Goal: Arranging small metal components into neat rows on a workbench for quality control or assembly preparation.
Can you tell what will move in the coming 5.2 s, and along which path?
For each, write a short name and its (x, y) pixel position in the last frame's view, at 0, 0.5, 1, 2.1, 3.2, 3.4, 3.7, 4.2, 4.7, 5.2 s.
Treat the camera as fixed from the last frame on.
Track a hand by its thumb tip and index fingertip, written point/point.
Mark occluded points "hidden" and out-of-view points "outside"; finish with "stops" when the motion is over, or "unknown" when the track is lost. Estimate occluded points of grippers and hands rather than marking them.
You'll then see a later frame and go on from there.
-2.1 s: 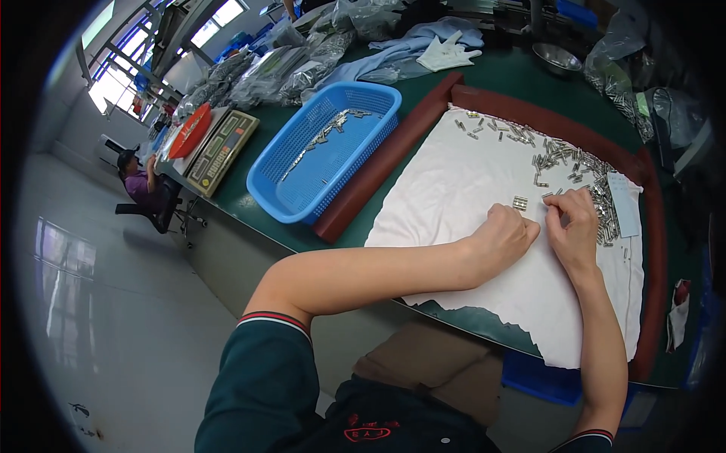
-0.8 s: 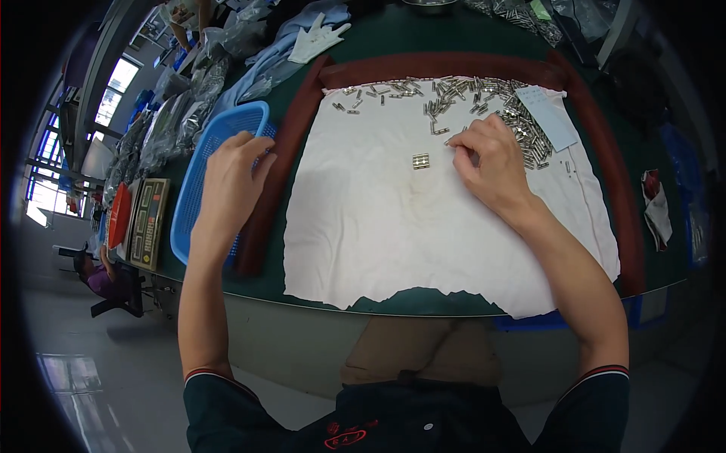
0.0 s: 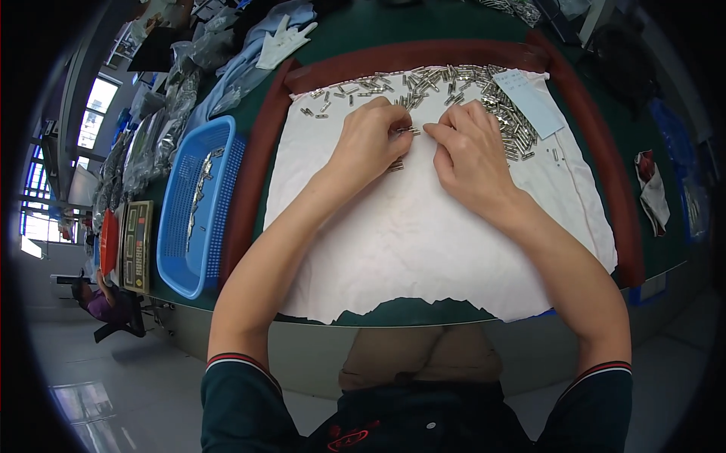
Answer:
small bunch of metal pins: (396, 165) (396, 165) (392, 160) (396, 166) hidden hidden hidden hidden (346, 162) (365, 202)
left hand: (403, 136)/(402, 125) (373, 144)/(385, 135) (373, 150)/(388, 142) (376, 154)/(388, 151) (394, 178)/(390, 167) (389, 169)/(388, 162) (388, 166)/(388, 160) (393, 162)/(391, 156) (338, 147)/(344, 162) (350, 165)/(370, 183)
right hand: (440, 152)/(429, 136) (430, 162)/(412, 146) (434, 170)/(407, 144) (443, 165)/(424, 146) (435, 159)/(425, 148) (438, 153)/(429, 142) (436, 152)/(429, 142) (436, 152)/(429, 144) (401, 166)/(390, 165) (367, 205)/(378, 202)

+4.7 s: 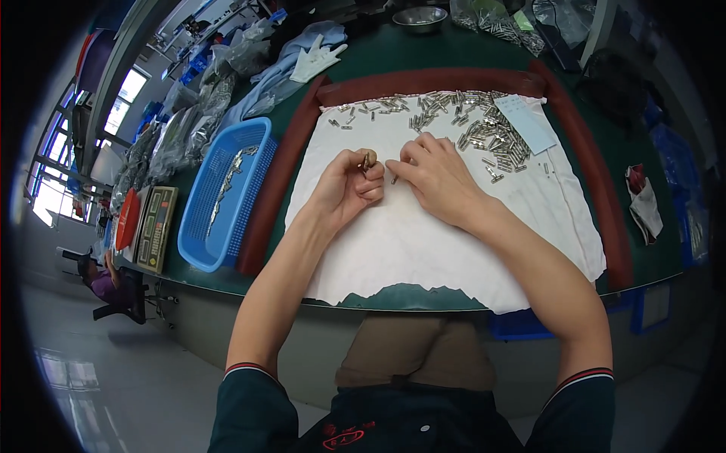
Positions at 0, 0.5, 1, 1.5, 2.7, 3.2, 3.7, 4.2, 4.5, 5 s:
light blue paper slip: (526, 123) (526, 123) (526, 123) (535, 105) (545, 100) (549, 86) (543, 80) (548, 80) (543, 81) (539, 82)
small bunch of metal pins: (366, 163) (377, 198) hidden hidden hidden hidden hidden hidden hidden hidden
large pile of metal pins: (487, 131) (487, 131) (487, 131) (487, 131) (467, 133) (434, 139) (434, 141) (443, 141) (445, 144) (437, 143)
left hand: (360, 153)/(364, 165) (369, 170)/(385, 186) (204, 174)/(208, 175) (360, 134)/(368, 111) (498, 165)/(502, 150) (532, 146)/(528, 137) (537, 147)/(537, 136) (532, 166)/(531, 159) (498, 173)/(500, 167) (498, 128)/(497, 118)
right hand: (412, 175)/(403, 174) (380, 202)/(390, 200) (475, 127)/(472, 123) (541, 118)/(542, 122) (554, 110)/(555, 106) (556, 97)/(560, 93) (551, 95)/(552, 90) (554, 93)/(556, 89) (550, 94)/(551, 88) (543, 97)/(545, 91)

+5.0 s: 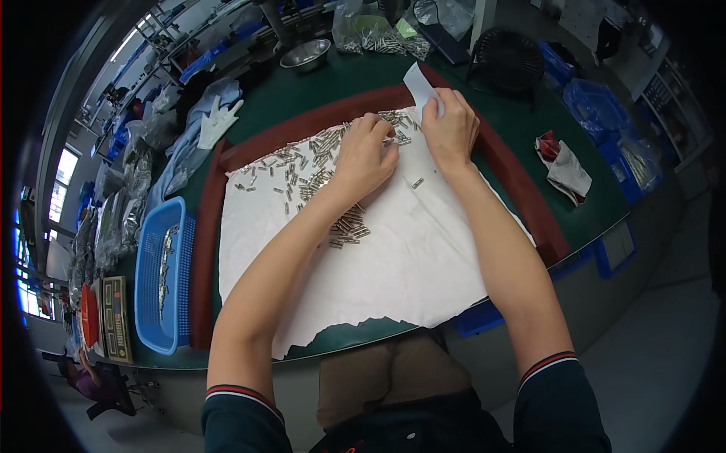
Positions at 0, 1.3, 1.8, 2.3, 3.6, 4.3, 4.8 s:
light blue paper slip: (420, 87) (421, 88) (402, 108) (408, 102) (382, 150) stops
large pile of metal pins: (331, 181) (334, 186) (336, 188) (321, 184) (324, 192) (313, 193) (313, 193)
left hand: (389, 146)/(386, 136) (382, 133)/(374, 129) (354, 173)/(351, 166) (389, 168)/(384, 142) (337, 256)/(316, 200) (341, 255)/(344, 240) (331, 266)/(329, 256)
right hand: (428, 100)/(430, 93) (432, 101)/(433, 94) (417, 111)/(417, 103) (418, 116)/(415, 105) (374, 206)/(377, 194) (376, 230)/(373, 223) (353, 239)/(356, 232)

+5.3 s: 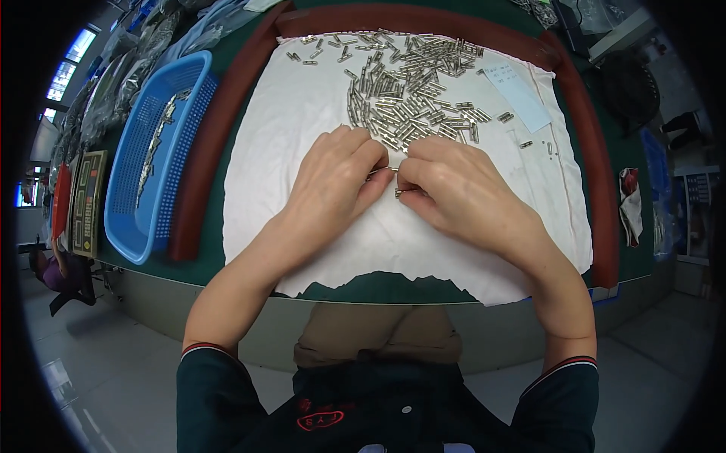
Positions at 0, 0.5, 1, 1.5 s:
small bunch of metal pins: (392, 181) (402, 186) (401, 192) (397, 197)
left hand: (376, 176)/(371, 167) (377, 181)/(383, 164) (375, 175)/(384, 157) (367, 184)/(378, 172)
right hand: (407, 192)/(413, 184) (430, 203)/(436, 197) (414, 182)/(417, 180) (431, 177)/(434, 171)

